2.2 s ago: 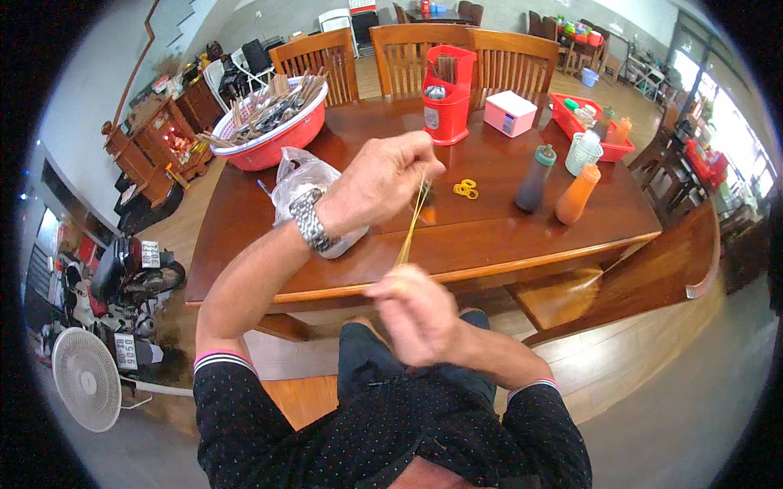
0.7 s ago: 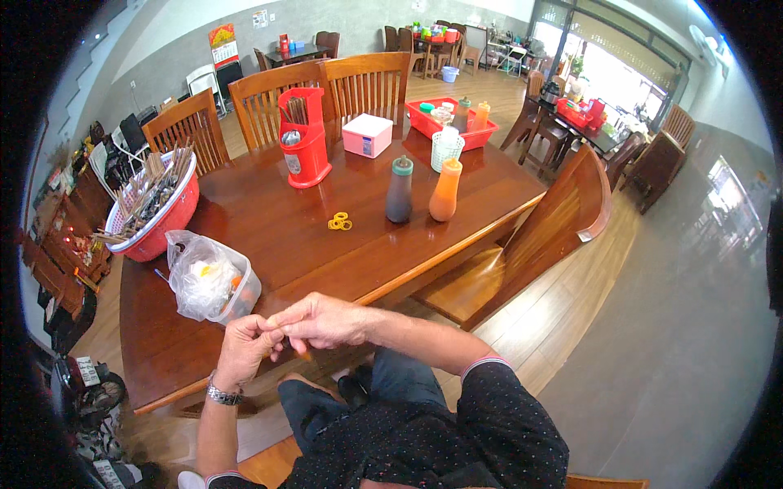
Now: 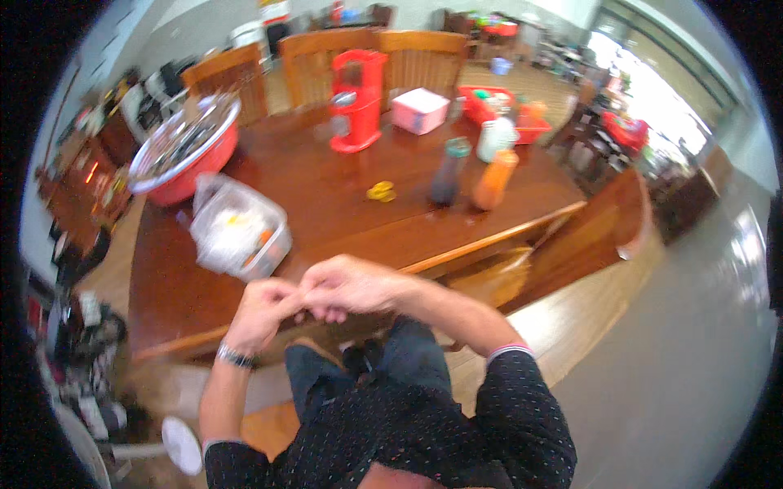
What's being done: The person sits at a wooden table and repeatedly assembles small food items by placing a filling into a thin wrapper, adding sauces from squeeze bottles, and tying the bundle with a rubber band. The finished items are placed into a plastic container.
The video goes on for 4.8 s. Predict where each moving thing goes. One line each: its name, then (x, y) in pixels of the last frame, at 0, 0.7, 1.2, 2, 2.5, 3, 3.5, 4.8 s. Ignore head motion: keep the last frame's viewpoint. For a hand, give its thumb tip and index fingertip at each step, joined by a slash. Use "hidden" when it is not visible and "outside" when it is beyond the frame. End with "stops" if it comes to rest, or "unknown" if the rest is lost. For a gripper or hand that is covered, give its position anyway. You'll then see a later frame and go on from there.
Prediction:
small clear sauce bag: (311, 298) (298, 269) (311, 292) (323, 272) (318, 282) (315, 287) (311, 280) (265, 240)
yellow rubber band: hidden (314, 285) (324, 278) (327, 275) (328, 274) (326, 291) hidden hidden
left hand: (302, 295)/(303, 301) (289, 263)/(281, 267) (296, 270)/(295, 276) (320, 280)/(330, 258) (333, 283)/(322, 269) (326, 295)/(315, 277) (316, 285)/(308, 268) (264, 246)/(251, 256)
right hand: (303, 297)/(308, 307) (342, 312)/(347, 311) (363, 279)/(345, 269) (331, 297)/(317, 241) (369, 328)/(329, 289) (355, 309)/(343, 302) (351, 284)/(344, 280) (383, 249)/(382, 249)

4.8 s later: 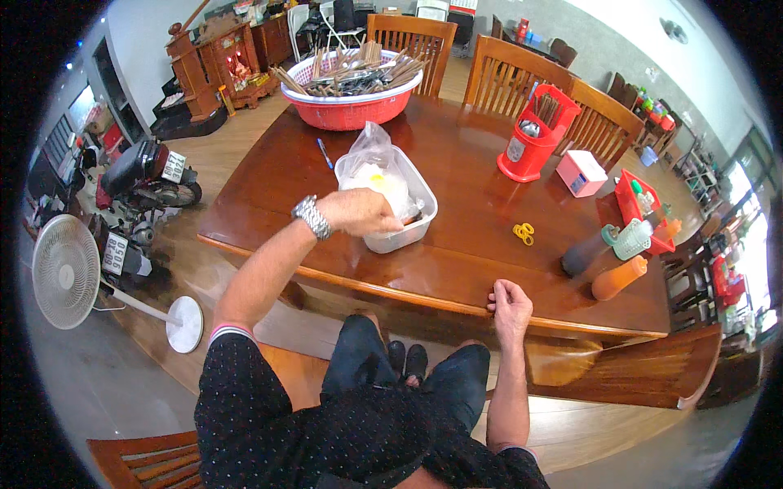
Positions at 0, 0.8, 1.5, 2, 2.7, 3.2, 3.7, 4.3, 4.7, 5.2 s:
small clear sauce bag: hidden hidden (374, 135) (430, 257) (457, 274) (454, 287) (452, 310) (453, 299) (454, 302) (463, 297)
left hand: (402, 221)/(380, 221) (377, 168)/(374, 170) (368, 149)/(369, 147) (417, 230)/(422, 230) (456, 277)/(459, 274) (456, 287)/(453, 285) (462, 295)/(467, 284) (458, 300)/(454, 294) (456, 300)/(455, 293) (459, 302)/(461, 287)
right hand: (497, 283)/(495, 281) (497, 284)/(494, 282) (496, 283)/(493, 282) (466, 279)/(476, 251) (454, 297)/(449, 291) (467, 300)/(480, 273) (455, 307)/(456, 298) (451, 313)/(454, 299) (467, 320)/(472, 300) (479, 308)/(484, 299)

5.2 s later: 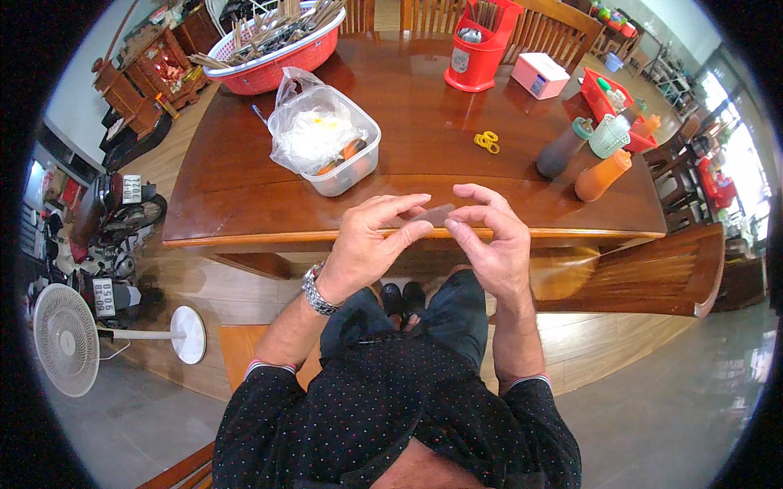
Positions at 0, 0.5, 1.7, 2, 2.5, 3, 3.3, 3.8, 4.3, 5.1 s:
small clear sauce bag: (428, 220) (429, 233) (439, 228) (421, 237) (430, 216) (438, 196) (432, 197) (421, 209) (394, 204) (382, 203)
left hand: (424, 226)/(423, 209) (426, 228)/(430, 216) (427, 234)/(429, 227) (424, 233)/(427, 227) (433, 214)/(445, 189) (430, 201)/(427, 171) (431, 201)/(426, 173) (421, 202)/(416, 185) (422, 200)/(393, 190) (415, 207)/(390, 202)
right hand: (449, 228)/(452, 217) (450, 245)/(449, 223) (442, 261)/(434, 238) (440, 258)/(431, 238) (429, 218)/(418, 207) (428, 206)/(416, 200) (422, 207)/(415, 196) (410, 235)/(415, 204) (535, 193)/(536, 181) (583, 185)/(612, 177)

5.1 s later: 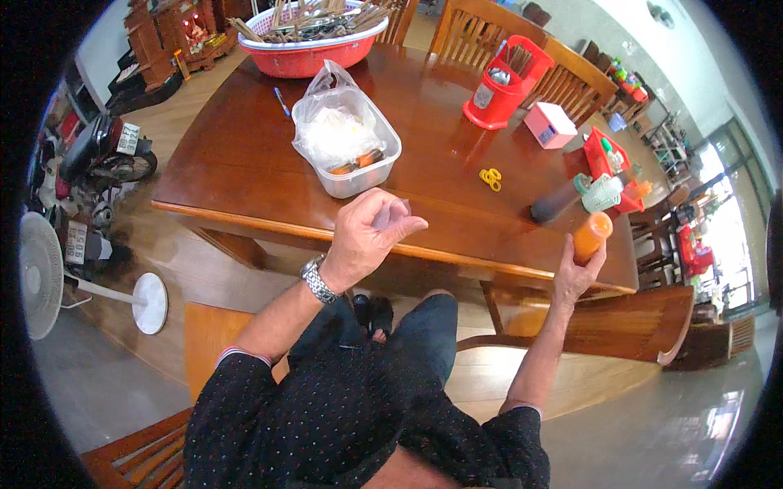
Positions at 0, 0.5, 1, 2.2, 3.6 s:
small clear sauce bag: (391, 215) (401, 232) (413, 240) (415, 237) (380, 218)
orange sauce squeeze bottle: (590, 240) (499, 222) (492, 219) (484, 206) (590, 228)
left hand: (422, 226)/(398, 216) (420, 242)/(398, 233) (429, 249)/(410, 241) (437, 249)/(414, 238) (418, 215)/(397, 214)
right hand: (571, 234)/(598, 232) (536, 230)/(516, 195) (511, 235)/(495, 200) (504, 224)/(484, 190) (569, 213)/(609, 224)

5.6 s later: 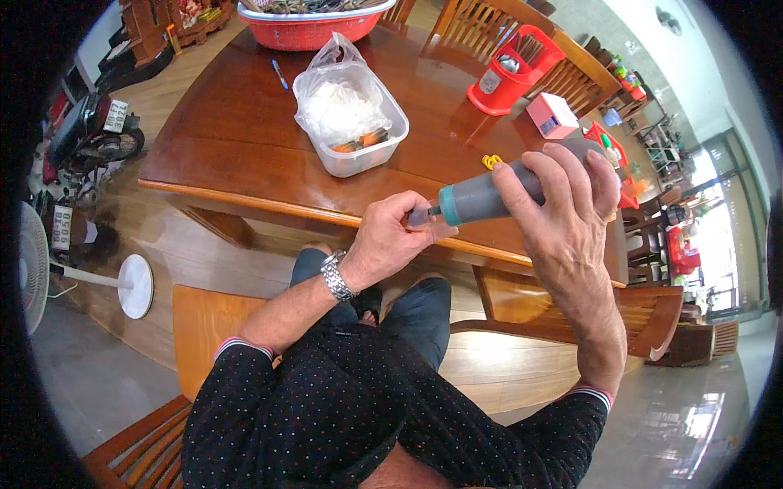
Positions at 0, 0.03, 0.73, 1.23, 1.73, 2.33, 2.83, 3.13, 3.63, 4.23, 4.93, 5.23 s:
small clear sauce bag: (418, 219) (419, 219) (417, 206) (395, 191) (399, 189) (423, 213) (456, 193) (465, 192) (464, 196) (458, 194) (389, 186) (363, 185)
dark sauce squeeze bottle with green cap: (508, 189) (508, 189) (506, 183) (557, 175) (556, 184) (565, 183) stops
left hand: (447, 230)/(424, 219) (447, 231)/(424, 220) (448, 219)/(428, 209) (433, 203)/(411, 197) (439, 204)/(419, 197) (454, 235)/(447, 216) (447, 195)/(449, 141) (451, 176)/(452, 165) (456, 174)/(452, 167) (463, 164)/(466, 144) (421, 190)/(414, 182) (385, 172)/(371, 166)
right hand: (525, 201)/(502, 170) (525, 202)/(503, 171) (526, 194)/(510, 162) (541, 166)/(557, 168) (523, 187)/(542, 187) (446, 220)/(443, 196) (476, 187)/(480, 183) (482, 189)/(485, 185) (481, 191)/(485, 189) (473, 179)/(471, 175) (431, 182)/(428, 182) (499, 161)/(498, 162)

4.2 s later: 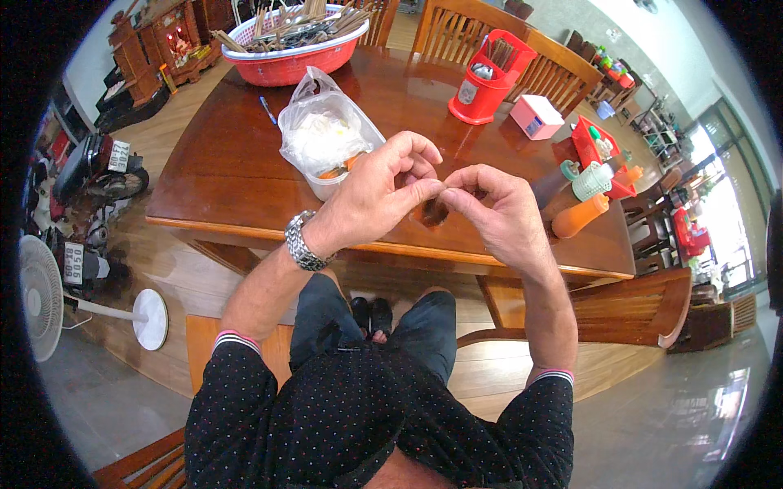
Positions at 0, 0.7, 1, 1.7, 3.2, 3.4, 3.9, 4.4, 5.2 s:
small clear sauce bag: (434, 210) (370, 211) (347, 212) (313, 169) (421, 160) (462, 169) (488, 181) (443, 206) hidden
yellow rubber band: hidden hidden hidden (486, 179) (444, 178) (448, 198) (467, 181) (401, 206) hidden
left hand: (435, 181)/(437, 161) (404, 212)/(396, 205) (367, 198)/(354, 194) (329, 153)/(308, 150) (440, 149)/(425, 144) (479, 160)/(464, 155) (486, 140)/(471, 148) (422, 176)/(414, 186) (369, 241)/(361, 245)
right hand: (447, 194)/(446, 190) (413, 202)/(411, 203) (487, 174)/(486, 174) (489, 176)/(489, 179) (455, 208)/(445, 236) (397, 261)/(402, 249) (439, 228)/(435, 204) (378, 234)/(377, 204) (386, 235)/(374, 237)

